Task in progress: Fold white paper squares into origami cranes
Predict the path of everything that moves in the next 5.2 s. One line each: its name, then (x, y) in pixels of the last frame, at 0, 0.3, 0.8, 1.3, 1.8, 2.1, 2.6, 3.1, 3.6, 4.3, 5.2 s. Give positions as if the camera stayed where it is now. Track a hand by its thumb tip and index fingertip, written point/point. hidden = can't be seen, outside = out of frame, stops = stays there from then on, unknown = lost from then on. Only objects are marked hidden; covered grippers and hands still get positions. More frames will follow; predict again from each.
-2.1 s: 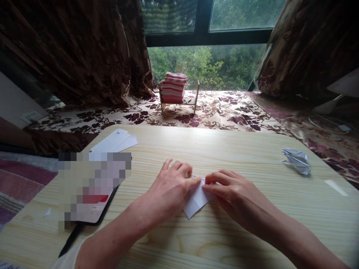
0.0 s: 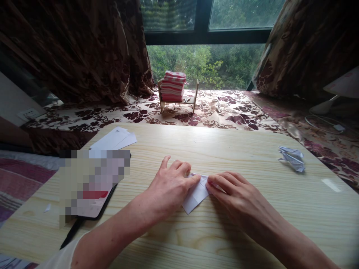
partly folded white origami paper: (196, 193) (201, 190) (201, 192) (202, 190) (187, 192) (191, 181) (202, 181) (207, 181) (206, 174) (203, 177) (201, 184)
left hand: (191, 185)/(200, 181) (195, 185)/(199, 181) (196, 186)/(198, 184) (195, 186)/(200, 183) (194, 169)/(194, 182) (197, 159)/(197, 169) (198, 163)/(191, 171) (197, 167)/(198, 170) (190, 167)/(192, 166) (193, 168)/(195, 165) (195, 168)/(197, 168)
right hand: (212, 191)/(205, 189) (225, 202)/(208, 192) (214, 190)/(206, 180) (221, 172)/(221, 172) (204, 174)/(208, 182) (198, 174)/(197, 179) (205, 168)/(204, 177) (207, 167)/(207, 174) (209, 160)/(208, 169) (204, 166)/(198, 166) (201, 170)/(192, 168)

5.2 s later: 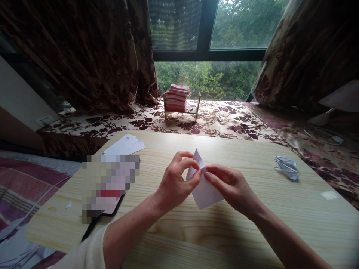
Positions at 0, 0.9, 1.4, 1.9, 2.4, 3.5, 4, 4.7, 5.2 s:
partly folded white origami paper: (204, 186) (207, 187) (204, 189) (202, 191) (200, 192) (210, 180) (198, 184) (196, 188) (196, 190)
left hand: (199, 172)/(201, 172) (199, 174)/(203, 177) (201, 166)/(197, 168) (201, 165)/(203, 172) (196, 162)/(195, 165) (197, 164)/(202, 178) (199, 171)/(202, 178) (204, 180)/(205, 183) (202, 179)/(206, 182)
right hand: (204, 174)/(197, 173) (204, 172)/(199, 176) (204, 174)/(198, 178) (204, 175)/(200, 181) (202, 176)/(201, 185) (211, 163)/(207, 168) (208, 177)/(204, 159) (211, 176)/(200, 174) (212, 174)/(202, 173)

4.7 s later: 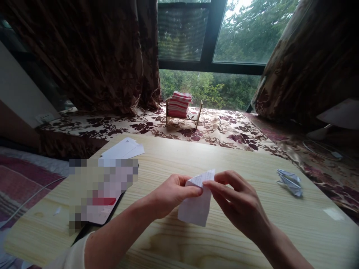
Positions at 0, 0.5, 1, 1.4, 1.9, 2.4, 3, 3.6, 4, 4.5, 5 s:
partly folded white origami paper: (197, 200) (197, 203) (196, 202) (197, 203) (199, 193) (201, 191) (202, 190) (195, 210) (198, 217) (205, 193) (209, 196)
left hand: (207, 192)/(207, 196) (204, 191)/(207, 195) (205, 190)/(208, 193) (207, 182)/(207, 194) (207, 180)/(209, 191) (203, 176)/(205, 184) (202, 177)/(207, 183) (201, 179)/(200, 184) (184, 164)/(184, 169) (202, 179)/(205, 187) (204, 182)/(206, 191)
right hand: (213, 189)/(202, 186) (214, 186)/(204, 184) (214, 188)/(202, 183) (212, 186)/(199, 182) (208, 178)/(201, 181) (211, 176)/(208, 190) (208, 176)/(203, 181) (199, 194)/(201, 202) (196, 196)/(202, 206) (210, 179)/(211, 186) (214, 176)/(214, 181)

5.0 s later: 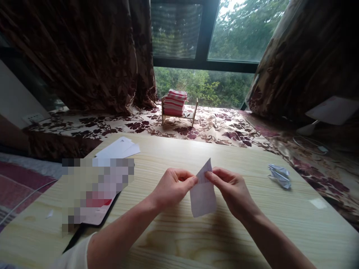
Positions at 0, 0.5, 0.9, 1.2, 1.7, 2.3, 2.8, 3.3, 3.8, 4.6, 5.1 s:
partly folded white origami paper: (203, 192) (197, 194) (195, 195) (195, 196) (195, 201) (191, 204) (193, 201) (192, 197) (193, 201) stops
left hand: (198, 179)/(200, 187) (194, 178)/(194, 185) (191, 180)/(193, 187) (191, 180)/(192, 188) (193, 182)/(192, 189) (188, 180)/(188, 188) (189, 180)/(188, 188) (193, 177)/(193, 185) (190, 179)/(192, 186) (191, 179)/(190, 188) (191, 182)/(194, 188)
right hand: (208, 172)/(208, 178) (199, 177)/(199, 186) (197, 181)/(197, 186) (195, 183)/(194, 182) (195, 183)/(192, 184) (199, 187)/(187, 182) (200, 186)/(187, 179) (198, 184)/(190, 176) (196, 181)/(191, 180) (198, 185)/(188, 180) (197, 183)/(193, 181)

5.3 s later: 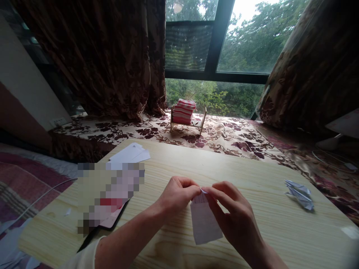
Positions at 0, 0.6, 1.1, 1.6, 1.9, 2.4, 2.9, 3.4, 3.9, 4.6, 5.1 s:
partly folded white origami paper: (205, 217) (204, 208) (206, 212) (202, 211) (201, 212) (208, 216) (211, 220) (210, 223) (207, 221) (204, 210) (205, 210)
left hand: (203, 191)/(205, 198) (204, 189)/(206, 195) (205, 191)/(206, 197) (202, 191)/(202, 197) (200, 190)/(202, 195) (206, 191)/(208, 196) (207, 192)/(207, 201) (205, 195)/(206, 206) (205, 193)/(203, 202) (202, 195)/(207, 200) (201, 199)/(215, 202)
right hand: (211, 197)/(200, 190) (207, 193)/(204, 197) (210, 195)/(206, 199) (212, 196)/(209, 194) (211, 199)/(203, 195) (211, 192)/(208, 191) (206, 191)/(205, 192) (208, 192)/(206, 189) (213, 200)/(199, 193) (211, 199)/(197, 192) (212, 199)/(198, 190)

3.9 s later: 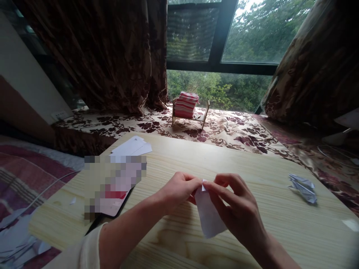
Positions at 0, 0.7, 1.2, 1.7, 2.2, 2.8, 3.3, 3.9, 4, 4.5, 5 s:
partly folded white origami paper: (209, 211) (207, 201) (208, 200) (211, 197) (215, 201) (207, 208) (208, 203) (208, 209) (209, 211) (210, 206) (211, 197)
left hand: (208, 184)/(205, 193) (204, 186)/(209, 191) (204, 190)/(217, 193) (205, 192)/(220, 192) (209, 190)/(219, 189) (205, 190)/(208, 196) (206, 188)/(209, 196) (210, 184)/(208, 192) (209, 183)/(206, 190) (208, 176)/(203, 183) (211, 177)/(209, 183)
right hand: (215, 191)/(201, 184) (214, 190)/(199, 183) (214, 190)/(200, 181) (218, 182)/(210, 174) (214, 181)/(214, 190) (211, 187)/(209, 189) unknown

